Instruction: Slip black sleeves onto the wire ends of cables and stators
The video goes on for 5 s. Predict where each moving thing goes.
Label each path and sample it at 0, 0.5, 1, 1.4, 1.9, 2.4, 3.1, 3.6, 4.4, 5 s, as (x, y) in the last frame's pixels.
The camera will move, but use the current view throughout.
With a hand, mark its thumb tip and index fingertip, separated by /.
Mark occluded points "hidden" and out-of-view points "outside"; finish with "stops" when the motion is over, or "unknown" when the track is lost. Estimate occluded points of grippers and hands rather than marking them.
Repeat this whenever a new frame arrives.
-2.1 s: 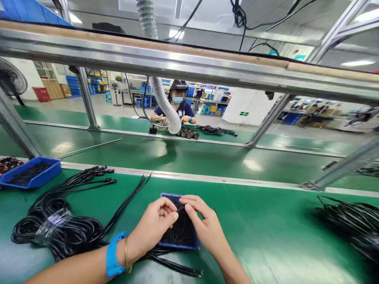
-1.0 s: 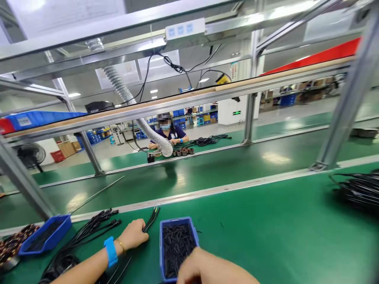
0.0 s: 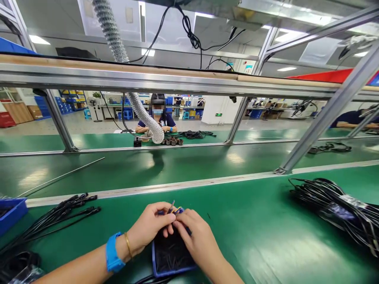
black cables with stripped wire ends: (165, 215) (161, 216) (161, 217) (160, 218) (160, 219) (161, 224) (162, 227) (156, 220) (140, 202) (161, 224)
left hand: (182, 214)/(180, 216) (178, 218)/(170, 225) (178, 220)/(170, 227) (179, 222)/(171, 228) (178, 224)/(171, 228) (179, 228)/(172, 235) (181, 235)/(174, 240) (172, 230)/(166, 227) (158, 200)/(157, 200) (175, 227)/(170, 229)
right hand: (176, 219)/(171, 223) (189, 217)/(182, 217) (187, 220)/(181, 219) (184, 222)/(178, 224) (185, 217)/(179, 213) (185, 219)/(180, 218) (188, 223)/(180, 222) (178, 224)/(173, 221) (171, 231)/(170, 222) (174, 221)/(173, 228)

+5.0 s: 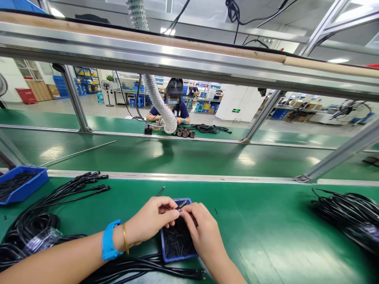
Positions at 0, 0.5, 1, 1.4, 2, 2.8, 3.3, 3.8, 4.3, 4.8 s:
right hand: (183, 209)/(180, 216) (190, 209)/(187, 217) (190, 208)/(186, 217) (186, 212)/(184, 221) (188, 210)/(185, 219) (187, 209)/(185, 218) (182, 212)/(178, 219) (184, 212)/(179, 218) (188, 209)/(185, 208) (188, 211)/(186, 211)

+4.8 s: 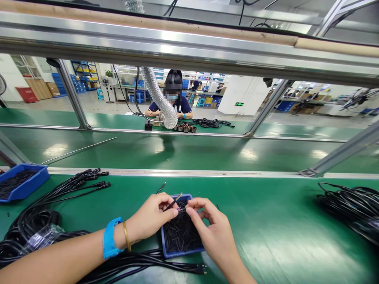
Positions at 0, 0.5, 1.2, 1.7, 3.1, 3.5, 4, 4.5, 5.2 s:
black cables with stripped wire ends: (170, 205) (170, 204) (169, 205) (169, 204) (165, 192) (169, 204) (170, 209) (171, 210) (171, 212)
left hand: (179, 213)/(176, 214) (182, 211)/(177, 212) (180, 215)/(176, 215) (176, 215)/(176, 211) (176, 194)/(178, 192) (182, 203)/(179, 204) (181, 210)/(179, 216) (182, 211)/(179, 218) (183, 216)/(180, 222)
right hand: (189, 207)/(187, 207) (185, 209)/(178, 202) (191, 207)/(187, 209) (186, 214)/(179, 213) (177, 212)/(171, 211) (184, 208)/(180, 215) (195, 205)/(191, 214) (191, 210)/(188, 217) (191, 208)/(187, 215)

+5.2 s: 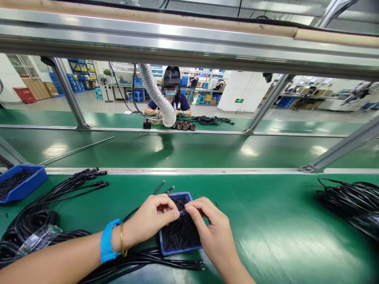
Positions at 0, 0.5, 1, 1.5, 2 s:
left hand: (180, 214)/(177, 220) (182, 215)/(180, 219) (180, 214)/(178, 220) (175, 216)/(176, 214) (173, 219)/(173, 211)
right hand: (188, 206)/(184, 213) (183, 208)/(180, 217) (187, 208)/(184, 215) (184, 211)/(177, 214) (177, 214)/(172, 216)

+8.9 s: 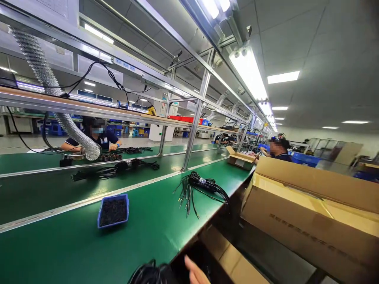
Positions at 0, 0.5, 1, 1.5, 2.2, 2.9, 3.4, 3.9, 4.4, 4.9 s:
blue bin of black sleeves: (114, 211) (114, 211) (114, 211) (110, 217) (116, 218) (89, 254) (80, 250) (80, 250) (92, 250) (78, 250)
black cable with stripped wire ends: hidden hidden hidden hidden hidden (48, 242) (48, 235) (51, 235) (63, 229) (61, 236)

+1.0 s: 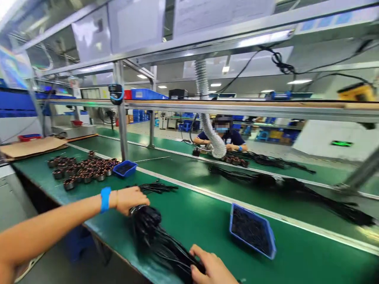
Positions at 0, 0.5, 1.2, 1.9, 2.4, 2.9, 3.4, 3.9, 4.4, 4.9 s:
blue bin of black sleeves: (252, 231) (248, 230) (248, 234) (221, 244) (224, 238) (224, 238) (226, 244) (222, 236) stops
wrapped bundle of black cables: (148, 221) (142, 203) (146, 190) stops
black cable with stripped wire ends: hidden hidden hidden (194, 204) (200, 202) (203, 204) (210, 206) (209, 211) (210, 216) (210, 219)
left hand: (134, 214)/(150, 211) (132, 205)/(149, 193) (178, 198)/(178, 197) (196, 207)/(195, 212) (208, 200)/(206, 208) (213, 208)/(210, 214) (222, 210)/(218, 215) (225, 220)/(217, 222) (218, 218)/(216, 221) (221, 223)/(217, 224)

